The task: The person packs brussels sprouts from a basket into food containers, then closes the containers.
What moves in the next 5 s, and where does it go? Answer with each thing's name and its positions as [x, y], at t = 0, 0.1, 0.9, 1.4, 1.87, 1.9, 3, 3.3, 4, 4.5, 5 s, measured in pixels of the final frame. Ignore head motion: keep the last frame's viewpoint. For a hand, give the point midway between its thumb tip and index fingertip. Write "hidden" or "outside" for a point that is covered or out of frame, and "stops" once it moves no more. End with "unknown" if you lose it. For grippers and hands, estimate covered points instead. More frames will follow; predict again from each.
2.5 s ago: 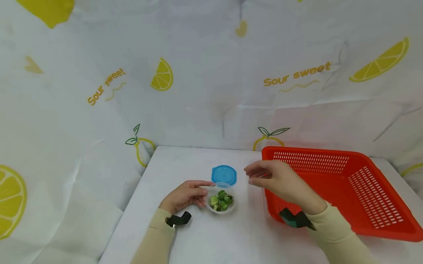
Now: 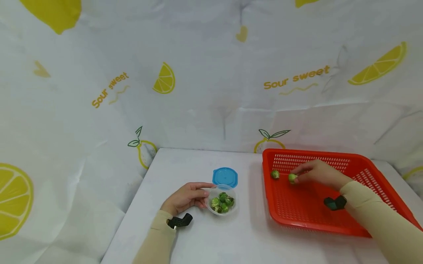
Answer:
pale green brussels sprout: [293, 178] [294, 177] [269, 177] [230, 186] [217, 194] [217, 194] [215, 200] stops
right hand: [298, 179] [299, 178] [273, 178] [235, 185] [220, 194] [220, 195] [220, 195] [235, 184] [283, 166] [286, 171] [282, 174]

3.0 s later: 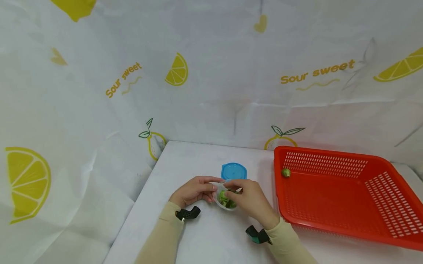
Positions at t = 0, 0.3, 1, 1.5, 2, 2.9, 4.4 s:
right hand: [230, 191] [247, 181] [296, 165] [298, 170] [294, 173] [289, 173] [296, 169]

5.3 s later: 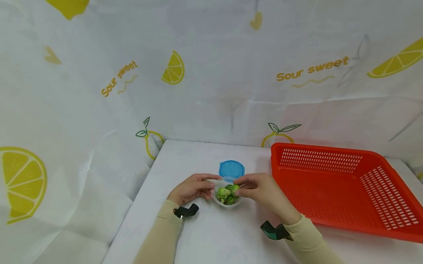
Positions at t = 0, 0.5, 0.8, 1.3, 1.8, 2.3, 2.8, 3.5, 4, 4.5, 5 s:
green brussels sprout: [235, 189] [231, 195] stops
blue plastic lid: [231, 170] [231, 170] [231, 170] [231, 170] [231, 170] [230, 170] [229, 168] [228, 164] [226, 183] [226, 186] [227, 189]
left hand: [222, 183] [222, 183] [222, 183] [219, 178] [223, 169] [223, 167] [223, 164] [220, 161] [219, 178] [220, 181] [220, 183]
right hand: [240, 189] [235, 196] [235, 192] [249, 163] [253, 165] [253, 166] [252, 165] [248, 166] [247, 180] [246, 184] [246, 187]

